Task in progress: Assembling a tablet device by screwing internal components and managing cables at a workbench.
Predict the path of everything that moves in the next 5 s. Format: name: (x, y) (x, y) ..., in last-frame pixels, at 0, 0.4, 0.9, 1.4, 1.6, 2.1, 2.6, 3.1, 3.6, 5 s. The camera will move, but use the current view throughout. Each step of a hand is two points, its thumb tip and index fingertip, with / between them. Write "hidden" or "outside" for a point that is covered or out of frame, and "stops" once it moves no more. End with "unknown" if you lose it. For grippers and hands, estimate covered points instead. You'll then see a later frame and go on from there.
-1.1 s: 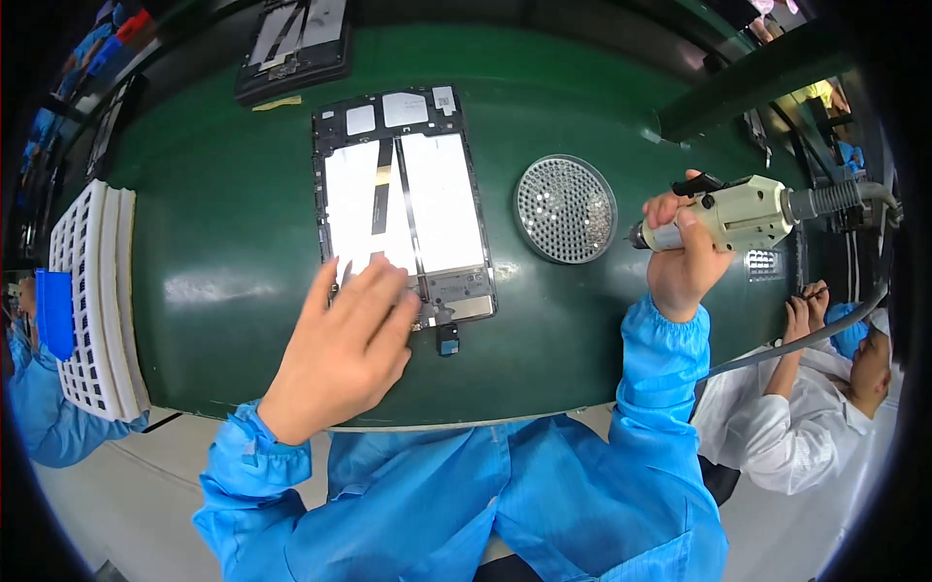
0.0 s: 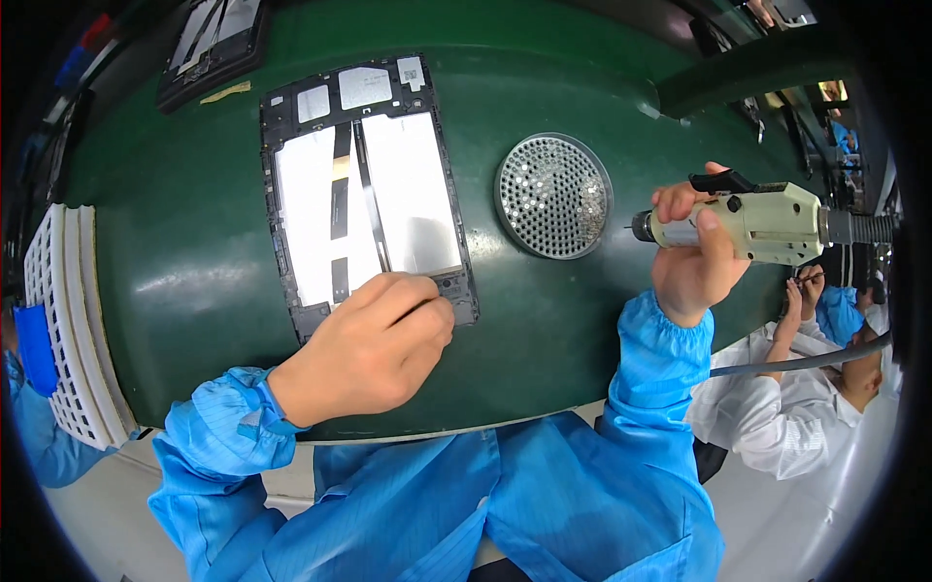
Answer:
cream electric screwdriver: (750, 226) (768, 193) (681, 190) (676, 182) (674, 181) (621, 317) (604, 313) (703, 239) (686, 185) (535, 335)
left hand: (433, 345)/(445, 322) (437, 333)/(459, 302) (435, 335)/(462, 311) (439, 327)/(462, 305) (438, 325)/(462, 303) (443, 323)/(459, 297) (444, 324)/(457, 298) (436, 327)/(456, 300) (438, 321)/(459, 300) (432, 323)/(435, 310)
right hand: (707, 216)/(707, 157) (726, 178)/(721, 130) (623, 196)/(644, 141) (613, 190)/(633, 138) (618, 189)/(641, 132) (553, 345)/(590, 278) (535, 339)/(564, 271) (643, 246)/(666, 171) (599, 184)/(624, 124) (467, 366)/(494, 297)

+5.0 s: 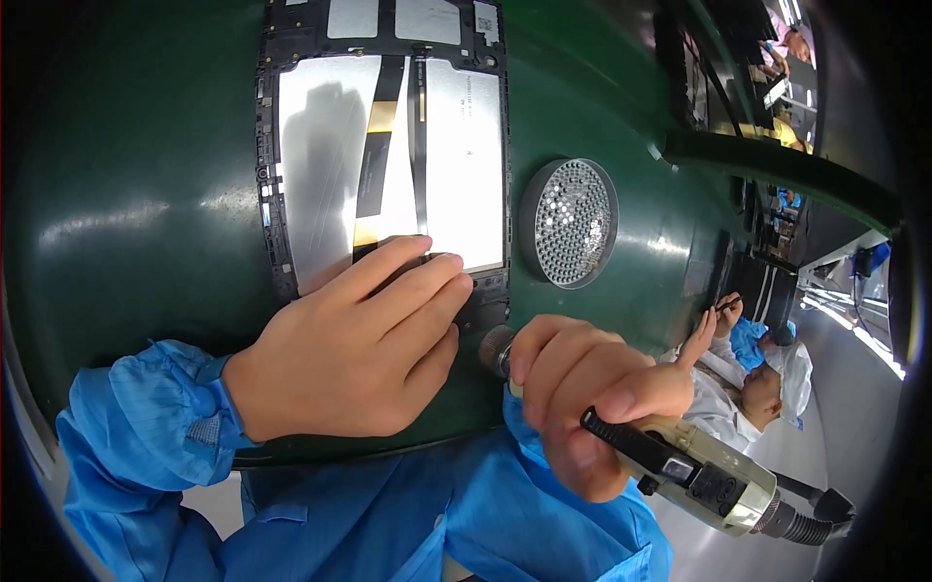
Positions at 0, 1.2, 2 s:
cream electric screwdriver: (663, 448) (661, 446) (659, 429)
left hand: (430, 344)/(436, 332) (428, 330)/(439, 312) (449, 330)/(451, 306)
right hand: (566, 453)/(623, 405) (567, 434)/(623, 369) (636, 453)/(689, 397)

